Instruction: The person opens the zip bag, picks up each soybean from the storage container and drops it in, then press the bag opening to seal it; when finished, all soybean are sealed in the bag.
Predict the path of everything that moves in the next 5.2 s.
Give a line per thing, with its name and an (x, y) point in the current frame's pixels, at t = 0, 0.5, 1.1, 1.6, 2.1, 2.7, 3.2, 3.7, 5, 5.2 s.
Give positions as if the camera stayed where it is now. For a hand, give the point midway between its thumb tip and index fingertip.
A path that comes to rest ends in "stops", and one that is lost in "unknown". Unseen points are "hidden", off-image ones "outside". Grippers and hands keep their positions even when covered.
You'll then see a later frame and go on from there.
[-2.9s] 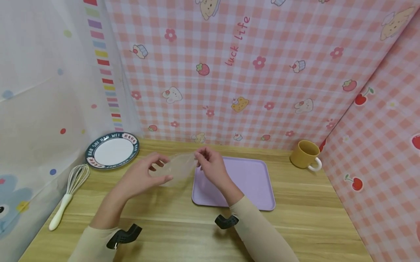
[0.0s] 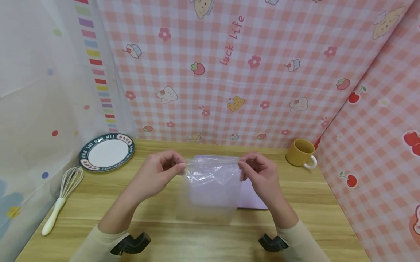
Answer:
clear plastic zip bag with soybeans: (210, 188) (212, 188) (210, 189) (210, 191) (212, 193) (213, 196) (212, 198) (211, 200) stops
left hand: (186, 165) (189, 166) (190, 168) (195, 173) (201, 178) (204, 178) (207, 179) (211, 179) stops
right hand: (237, 162) (237, 164) (234, 168) (228, 170) (228, 171) (223, 177) (220, 178) stops

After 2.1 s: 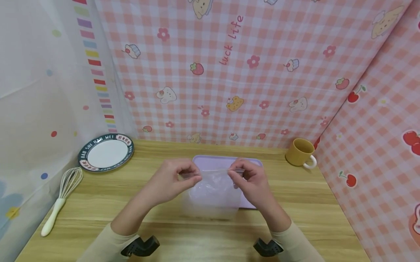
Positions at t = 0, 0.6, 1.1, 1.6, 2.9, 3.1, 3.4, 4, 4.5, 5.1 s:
clear plastic zip bag with soybeans: (211, 193) (212, 196) (212, 198) (210, 200) (208, 201) (208, 201) (208, 202) stops
left hand: (200, 178) (203, 179) (207, 179) (210, 179) (211, 179) (213, 180) (211, 181) (213, 181) stops
right hand: (227, 171) (222, 177) (219, 178) (216, 179) (220, 179) (219, 180) (218, 180) (221, 180) (220, 180) (223, 179)

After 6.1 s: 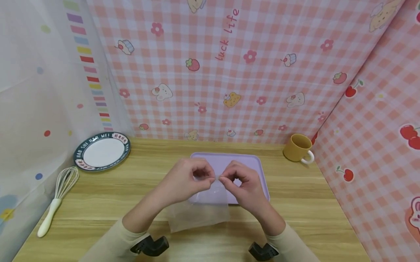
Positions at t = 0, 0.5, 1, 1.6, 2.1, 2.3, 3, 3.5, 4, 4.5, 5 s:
clear plastic zip bag with soybeans: (202, 203) (203, 199) (206, 196) (206, 193) (205, 192) (205, 190) (197, 177) (182, 183) (162, 186) (160, 178) (162, 176)
left hand: (212, 179) (206, 178) (195, 176) (184, 173) (178, 170) (177, 169) (173, 152) (160, 149) (142, 147) (142, 142) (147, 142)
right hand: (219, 177) (224, 176) (231, 173) (236, 169) (238, 167) (238, 167) (230, 156) (213, 149) (191, 147) (186, 143) (186, 144)

